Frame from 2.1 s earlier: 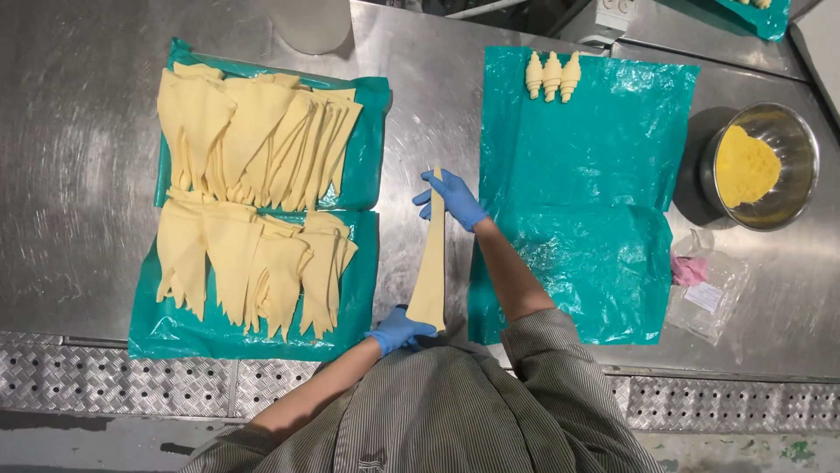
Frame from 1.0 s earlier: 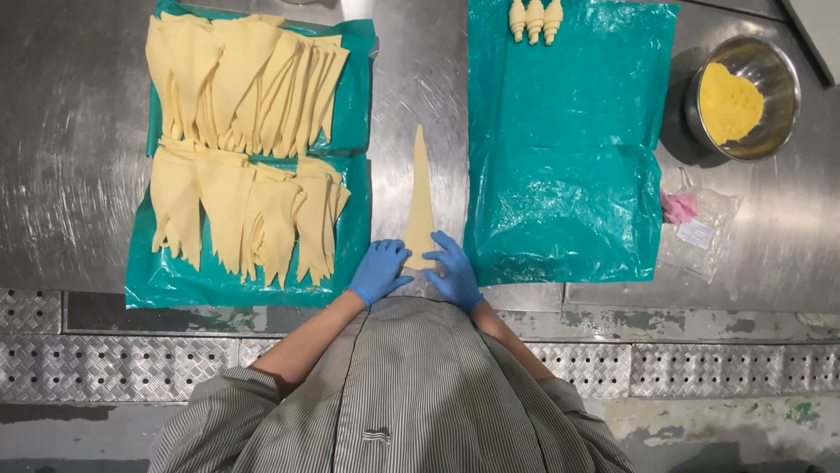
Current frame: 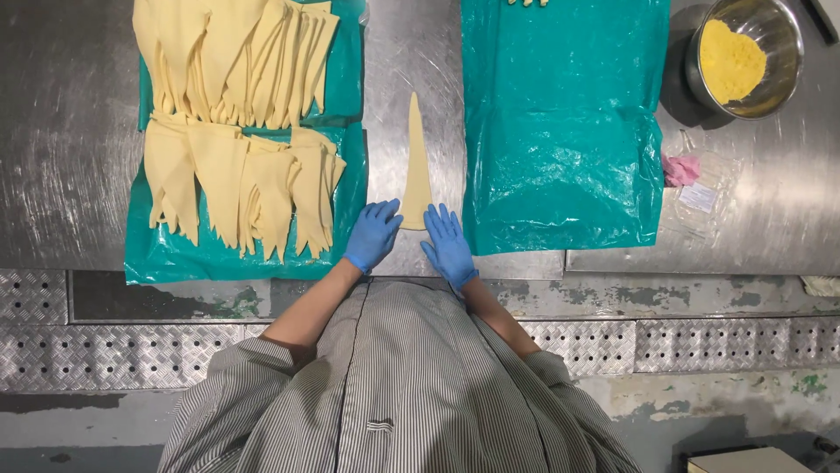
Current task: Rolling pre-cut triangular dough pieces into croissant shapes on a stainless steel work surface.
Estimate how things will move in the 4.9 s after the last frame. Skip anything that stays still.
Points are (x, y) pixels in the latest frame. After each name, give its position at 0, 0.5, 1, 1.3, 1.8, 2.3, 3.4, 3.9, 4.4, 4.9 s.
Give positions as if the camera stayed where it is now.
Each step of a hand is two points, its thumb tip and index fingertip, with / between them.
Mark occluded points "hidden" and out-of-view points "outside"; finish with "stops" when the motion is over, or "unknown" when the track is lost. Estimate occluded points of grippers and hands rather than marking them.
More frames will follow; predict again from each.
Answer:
dough triangle rolled into croissant: (416, 176) (417, 185) (417, 183) (419, 184) (417, 176) (420, 173) (490, 234) (505, 237) (514, 232) (520, 219)
left hand: (398, 232)/(402, 219) (404, 263)/(414, 235) (414, 262)/(420, 230) (422, 239)/(420, 204) (415, 237)/(422, 207) (421, 203)/(426, 181) (491, 233)/(493, 212) (507, 239)/(516, 213) (520, 247)/(526, 215) (525, 233)/(527, 203)
right hand: (422, 245)/(425, 215) (421, 259)/(420, 232) (421, 259)/(421, 235) (423, 241)/(423, 212) (427, 229)/(425, 201) (450, 206)/(457, 178) (514, 247)/(525, 246) (530, 250)/(538, 251) (536, 248)/(537, 242) (553, 242)/(555, 229)

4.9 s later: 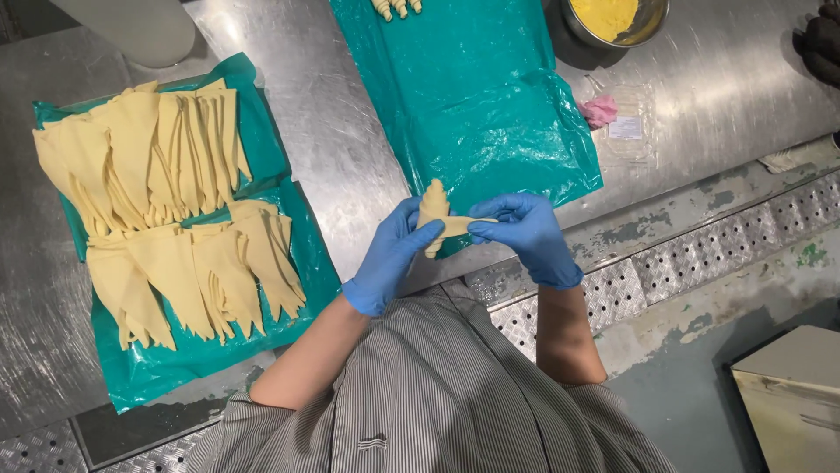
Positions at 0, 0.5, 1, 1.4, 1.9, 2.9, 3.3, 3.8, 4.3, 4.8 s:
dough triangle rolled into croissant: (436, 217) (443, 211) (462, 208) (498, 208) (472, 48) (434, 5) stops
dough triangle rolled into croissant: hidden hidden hidden hidden hidden hidden hidden hidden (300, 267) (412, 260)
left hand: (442, 228)/(440, 200) (449, 228)/(443, 197) (450, 215)/(460, 197) (473, 199)/(497, 202) (394, 176)/(390, 186) (400, 191)/(393, 200) (386, 197)/(380, 200) (173, 292)/(163, 265) (296, 296)/(298, 278) (413, 283)/(423, 268)
right hand: (474, 225)/(473, 213) (473, 222)/(470, 207) (486, 217)/(483, 201) (508, 223)/(490, 199) (466, 53)/(468, 47) (439, 17)/outside (415, 183)/(406, 170) (381, 250)/(376, 224) (365, 256)/(326, 292) (406, 263)/(391, 239)

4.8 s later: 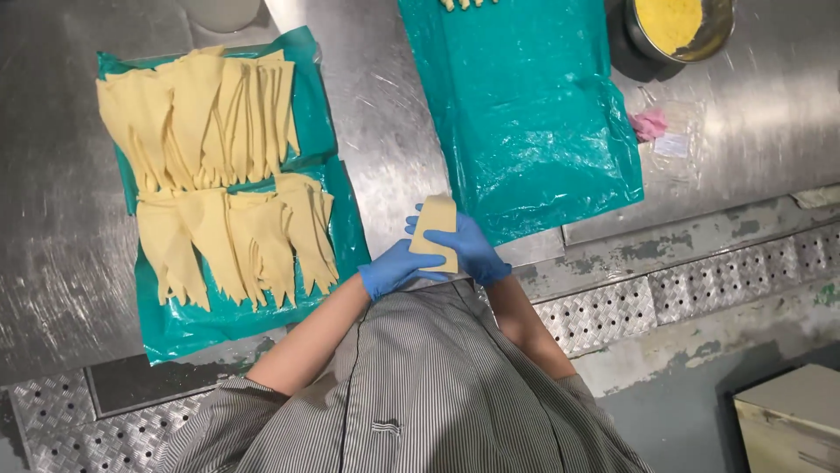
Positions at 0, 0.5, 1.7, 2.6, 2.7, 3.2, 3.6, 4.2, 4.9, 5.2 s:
dough triangle rolled into croissant: (436, 230) (417, 218) (403, 217) (407, 192) (406, 189) (409, 192) (412, 191) (410, 190) (411, 181) (412, 179)
left hand: (434, 252)/(443, 240) (424, 248)/(427, 247) (417, 277)/(409, 280) (407, 253)/(407, 240) (408, 250)/(407, 242) (407, 250)/(408, 243) (401, 246)/(403, 242) (407, 262)/(409, 237) (418, 242)/(413, 210) (416, 246)/(418, 217)
right hand: (431, 231)/(418, 208) (408, 197)/(397, 191) (386, 119)/(385, 116) (415, 253)/(417, 242) (414, 250)/(416, 241) (423, 249)/(421, 239) (434, 249)/(426, 235) (428, 259)/(423, 238) (424, 243)/(417, 217) (423, 231)/(417, 205)

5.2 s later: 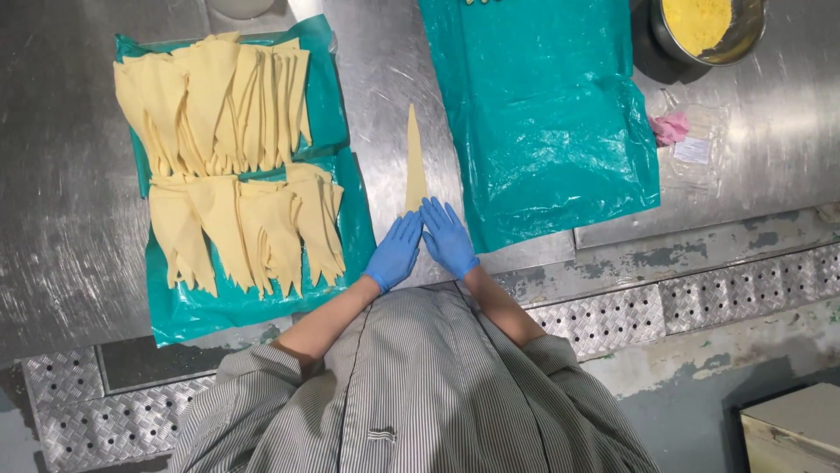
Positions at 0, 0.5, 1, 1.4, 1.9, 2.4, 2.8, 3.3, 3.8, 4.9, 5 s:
dough triangle rolled into croissant: (416, 181) (415, 174) (446, 208) (469, 223) (479, 220) (487, 226) (500, 228) (508, 218) (501, 215) (603, 221) (606, 213)
left hand: (418, 249)/(420, 220) (420, 207)/(420, 188) (436, 204)/(445, 189) (461, 219)/(469, 198) (480, 230)/(488, 204) (486, 226)/(494, 203) (496, 230)/(505, 205) (508, 232)/(514, 204) (500, 228)/(505, 198) (576, 211)/(604, 217) (574, 194)/(599, 202)
right hand: (425, 234)/(420, 208) (449, 203)/(444, 174) (455, 211)/(455, 208) (485, 228)/(495, 236) (498, 231)/(507, 230) (514, 233)/(517, 226) (525, 233)/(524, 221) (529, 229)/(531, 213) (533, 231)/(538, 219) (601, 241)/(597, 200) (605, 225)/(590, 201)

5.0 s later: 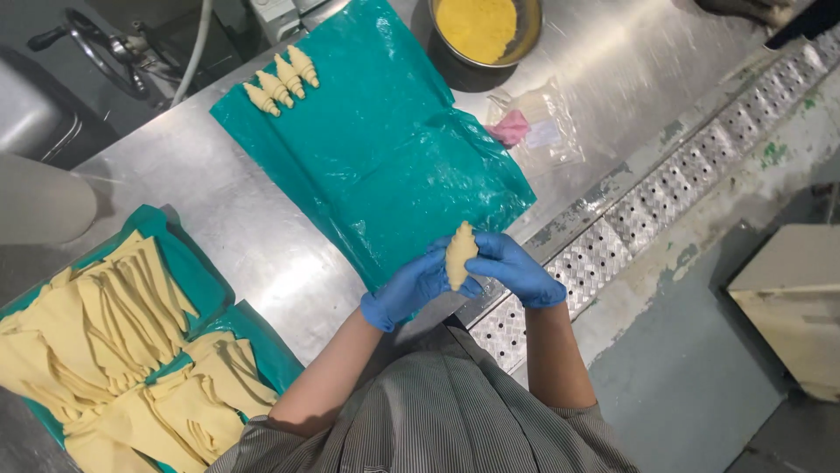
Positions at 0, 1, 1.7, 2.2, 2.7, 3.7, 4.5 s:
dough triangle rolled into croissant: (461, 255) (324, 59) (299, 86) (299, 86) (299, 86) hidden hidden
dough triangle rolled into croissant: hidden hidden hidden hidden (152, 450) (326, 359) (309, 321)
left hand: (431, 246)/(459, 237) (340, 254)/(333, 258) (281, 283)/(282, 285) (120, 426)/(102, 410) (159, 451)/(151, 446) (338, 372)/(341, 358) (332, 360)/(338, 350)
right hand: (466, 265)/(448, 244) (326, 71)/(327, 49) (370, 234)/(361, 214) (354, 305)/(349, 288) (322, 358)/(315, 352) (320, 364)/(309, 355) (280, 283)/(282, 281)

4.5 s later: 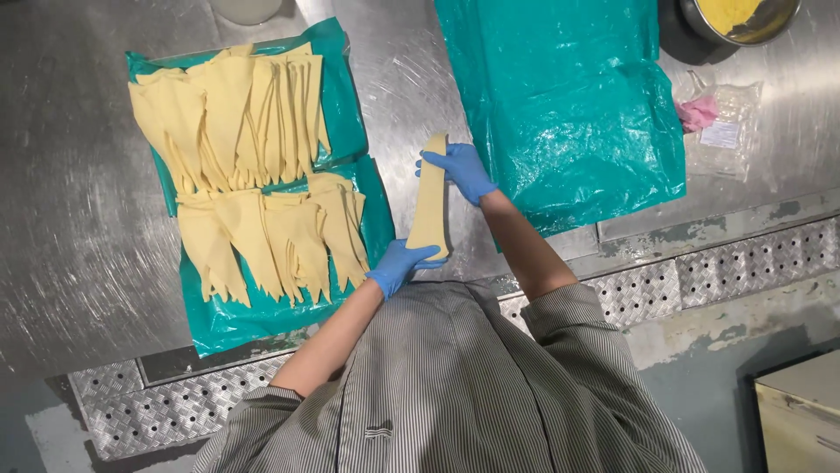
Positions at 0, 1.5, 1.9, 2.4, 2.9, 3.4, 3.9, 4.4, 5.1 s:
dough triangle rolled into croissant: (429, 204) (425, 198) (426, 187) (432, 194) (431, 194) (430, 187) (426, 177) (426, 172) (448, 168)
left hand: (434, 248)/(437, 243) (422, 259)/(412, 257) (427, 250)/(426, 242) (417, 255)/(425, 248) (415, 268)/(429, 252) (429, 250)/(429, 222) (429, 239)/(431, 209) (429, 215)/(434, 190) (443, 174)/(444, 161)
right hand: (425, 156)/(422, 156) (449, 210)/(446, 201) (433, 245)/(436, 239) (443, 264)/(441, 248) (439, 267)/(435, 243) (434, 255)/(434, 227) (438, 236)/(437, 208) (441, 216)/(437, 190) (466, 167)/(464, 142)

